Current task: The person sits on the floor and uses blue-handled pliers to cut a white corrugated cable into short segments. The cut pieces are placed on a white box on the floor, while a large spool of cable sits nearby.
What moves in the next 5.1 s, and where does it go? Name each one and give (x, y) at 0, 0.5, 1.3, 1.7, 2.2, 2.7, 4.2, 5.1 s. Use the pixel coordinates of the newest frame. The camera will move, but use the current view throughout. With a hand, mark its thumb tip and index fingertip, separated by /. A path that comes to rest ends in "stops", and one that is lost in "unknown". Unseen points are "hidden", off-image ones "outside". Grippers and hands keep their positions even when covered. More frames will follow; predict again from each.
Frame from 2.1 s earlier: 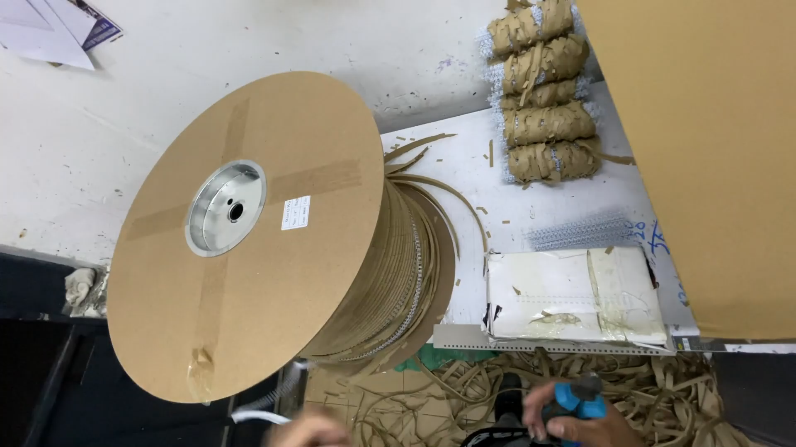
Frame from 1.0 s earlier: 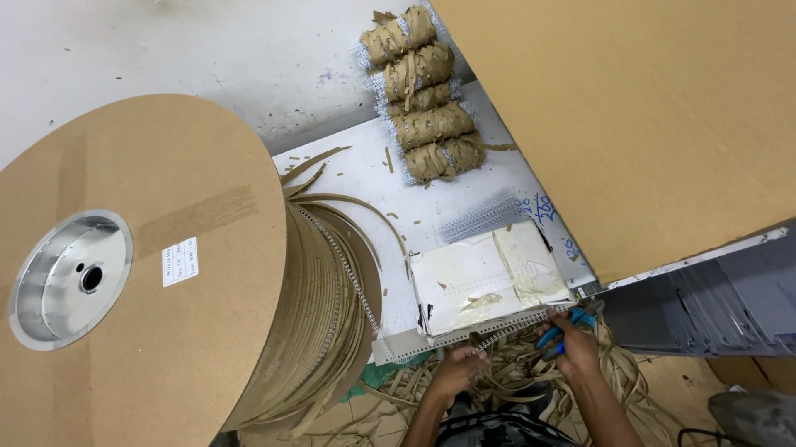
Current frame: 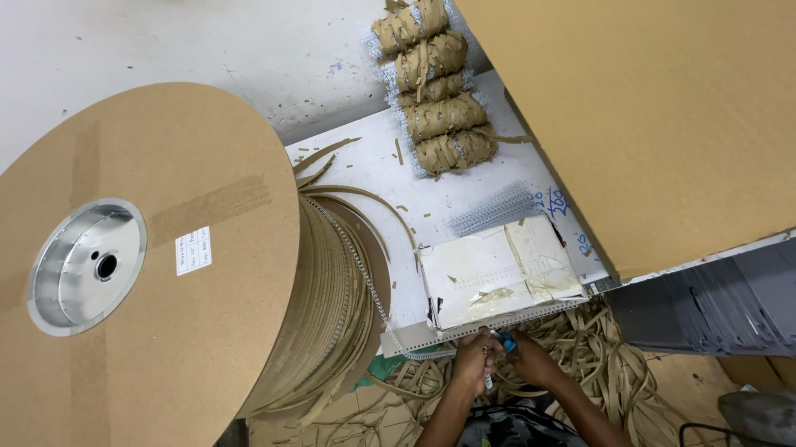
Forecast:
blue-handled pliers: (505, 341) (538, 338) (596, 318) (582, 298) (570, 297) (579, 318) (514, 346) (586, 316)
long white corrugated cable: (488, 379) (497, 376) (496, 387) (478, 355) (480, 359) (516, 341) (502, 385) (510, 385)
short white cable segment: hidden (537, 315) (530, 327) (506, 299) (499, 273) stops
left hand: (488, 332)/(494, 332) (497, 324)/(497, 326) (497, 344)/(499, 340) (467, 306)/(477, 294) (463, 295)/(479, 295) (523, 357)/(524, 366) (496, 322)/(500, 331) (495, 330)/(497, 328)
right hand: (505, 354)/(499, 343) (517, 335)/(519, 346) (572, 307)/(574, 313) (563, 286)/(559, 288) (543, 299)/(537, 292) (553, 309)/(558, 313) (500, 351)/(503, 364) (566, 305)/(566, 308)

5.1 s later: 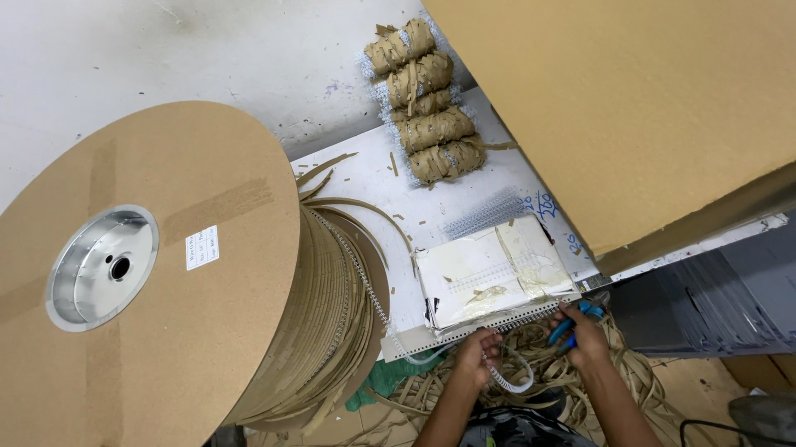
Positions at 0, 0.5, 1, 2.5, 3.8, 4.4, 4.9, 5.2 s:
blue-handled pliers: (580, 314) (565, 286) (524, 337) (582, 312) (506, 345) (504, 346) (573, 320) (584, 315)
long white corrugated cable: (510, 385) (472, 376) (500, 368) (487, 340) (488, 384) (504, 391) (504, 379) (500, 390)
short white cable segment: (529, 319) (498, 299) (493, 277) hidden hidden hidden hidden hidden
left hand: (492, 331)/(494, 330) (470, 300)/(470, 293) (503, 312)/(529, 348) (486, 344)/(488, 330) (486, 329)/(491, 345) (487, 323)/(490, 342) (493, 325)/(493, 325) (500, 341)/(505, 338)
right hand: (560, 304)/(561, 307) (543, 277)/(540, 283) (505, 354)/(509, 362) (560, 304)/(572, 308) (507, 354)/(501, 345) (494, 350)/(502, 369) (558, 300)/(554, 311) (566, 310)/(565, 314)

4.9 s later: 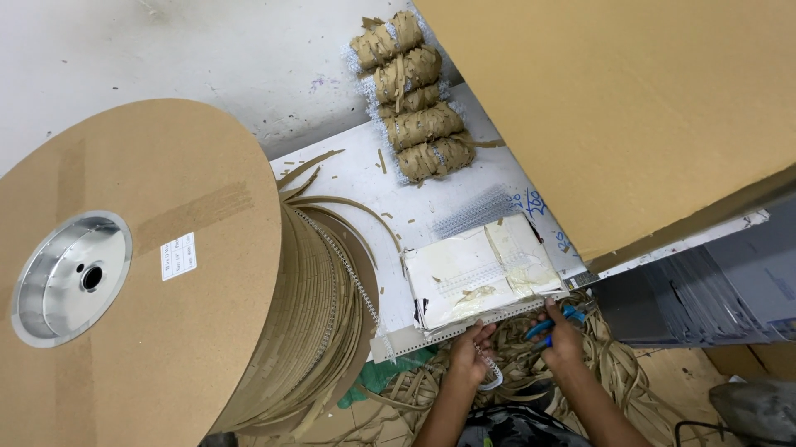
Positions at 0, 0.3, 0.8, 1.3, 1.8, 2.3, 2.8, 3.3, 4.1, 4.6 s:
blue-handled pliers: (563, 317) (574, 311) (549, 280) (539, 324) (575, 305) (572, 310) (496, 343) (496, 344) (567, 312) (577, 315)
long white corrugated cable: (495, 376) (491, 388) (468, 355) (473, 388) (474, 337) (472, 390) (480, 388) (482, 386) (492, 382) (483, 389)
short white cable segment: (515, 314) (520, 327) (482, 288) (484, 278) hidden hidden hidden hidden hidden hidden
left hand: (484, 322)/(484, 322) (491, 338)/(496, 335) (453, 298)/(446, 283) (498, 327)/(511, 350) (475, 337)/(476, 344) (473, 327)/(474, 348) (475, 334)/(478, 328) (477, 334)/(480, 331) (482, 325)/(483, 326) (485, 337)/(488, 335)
right hand: (548, 297)/(545, 308) (556, 306)/(555, 311) (528, 278)/(519, 276) (513, 326)/(516, 327) (552, 295)/(563, 303) (553, 299)/(557, 317) (497, 356)/(494, 339) (494, 353)/(491, 352) (548, 298)/(550, 303) (554, 307)/(553, 310)

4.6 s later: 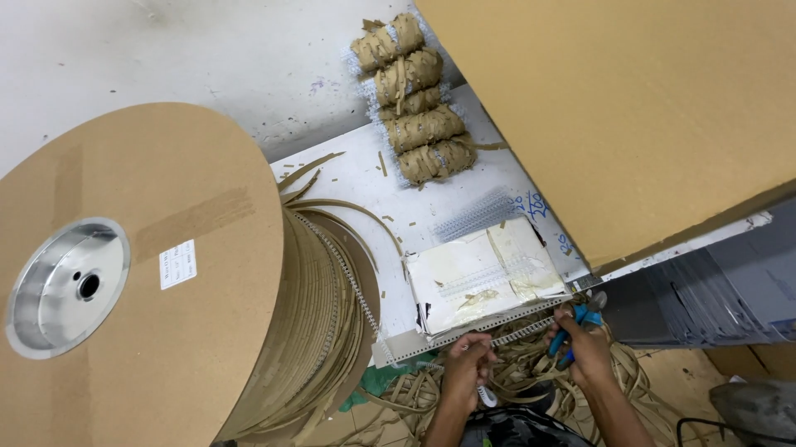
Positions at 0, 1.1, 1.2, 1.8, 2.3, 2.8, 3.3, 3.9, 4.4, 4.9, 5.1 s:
blue-handled pliers: (580, 319) (571, 312) (574, 310) (571, 313) (497, 343) (500, 355) (554, 317) (557, 297) (540, 286) (537, 286) (530, 287)
long white corrugated cable: (486, 395) (499, 343) (491, 347) (466, 398) (485, 395) (491, 390) (496, 375) (480, 384) (475, 376) stops
short white cable segment: (522, 332) (487, 283) hidden hidden hidden hidden hidden hidden hidden hidden hidden
short white cable segment: hidden hidden hidden hidden hidden (522, 317) (514, 317) (496, 316) (488, 307) stops
left hand: (488, 342)/(491, 339) (496, 352)/(503, 365) (492, 352)/(494, 367) (472, 329)/(477, 354) (476, 337)/(479, 333) (483, 326)/(483, 336) (487, 329)/(488, 328) (463, 316)/(462, 305) (455, 310)/(460, 301) (455, 315)/(461, 303) (457, 319)/(459, 306)
right hand: (557, 311)/(556, 314) (546, 303)/(555, 311) (550, 299)/(565, 312) (547, 303)/(557, 315) (498, 356)/(494, 346) (482, 365)/(498, 374) (540, 302)/(539, 312) (537, 294)/(531, 291) (520, 286)/(517, 288) (517, 288)/(511, 285) (508, 288)/(502, 285)

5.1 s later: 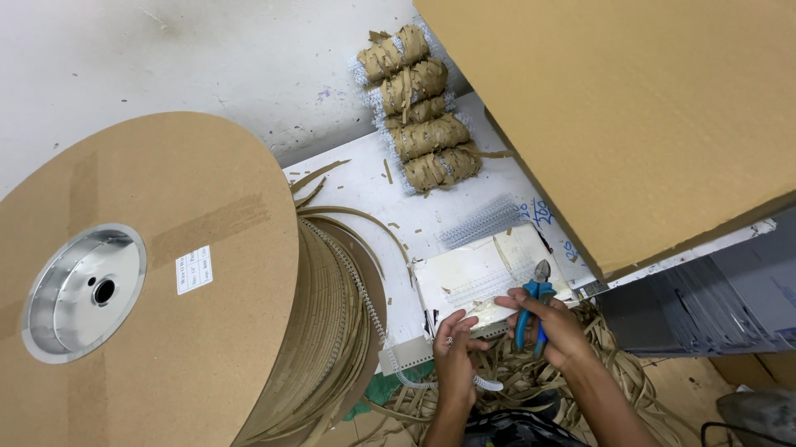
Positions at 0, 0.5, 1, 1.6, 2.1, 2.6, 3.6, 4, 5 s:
blue-handled pliers: (536, 293) (533, 297) (538, 304) (549, 288) (525, 347) (582, 316) (501, 348) (502, 354) (592, 320)
long white corrugated cable: (485, 384) (482, 388) (480, 378) (475, 374) (489, 409) (482, 361) (488, 407) (497, 406) (434, 395)
short white cable segment: (490, 314) (487, 317) (494, 314) (489, 287) hidden hidden hidden hidden hidden
left hand: (464, 325)/(466, 312) (464, 321)/(472, 310) (472, 318)/(484, 313) (462, 314)/(464, 298) (500, 329)/(532, 350) (491, 369)/(490, 386) (481, 340)/(485, 358) (494, 331)/(499, 341) (502, 346)/(507, 343)
right hand: (514, 295)/(508, 292) (514, 301)/(508, 296) (516, 312)/(509, 306) (528, 286)/(521, 275) (504, 360)/(511, 371) (556, 306)/(569, 315) (504, 362)/(496, 348) (491, 360)/(501, 378) (574, 317)/(570, 320)

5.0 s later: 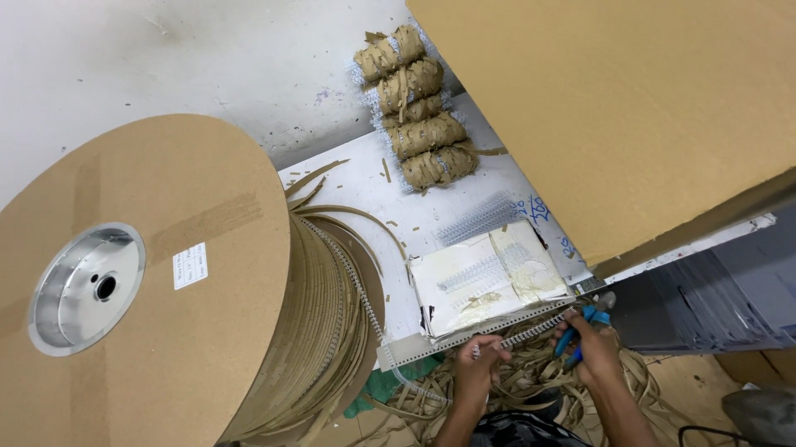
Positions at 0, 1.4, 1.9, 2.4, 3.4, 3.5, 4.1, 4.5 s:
blue-handled pliers: (587, 317) (550, 338) (576, 310) (553, 334) (501, 347) (500, 349) (522, 353) (574, 319)
long white corrugated cable: (429, 392) (486, 408) (484, 355) (463, 403) (480, 400) (480, 401) (492, 397) (493, 398)
short white cable segment: (527, 334) (485, 283) hidden hidden hidden hidden hidden hidden
left hand: (497, 343)/(502, 340) (523, 336)/(537, 350) (493, 365)/(495, 375) (476, 339)/(479, 359) (477, 342)/(480, 338) (476, 343)/(480, 338) (489, 334)/(491, 339) (490, 336)/(493, 334)
right hand: (569, 314)/(566, 316) (527, 342)/(527, 343) (554, 302)/(563, 308) (535, 325)/(535, 346) (508, 363)/(498, 352) (508, 363)/(497, 350) (504, 356)/(510, 366) (554, 306)/(552, 309)

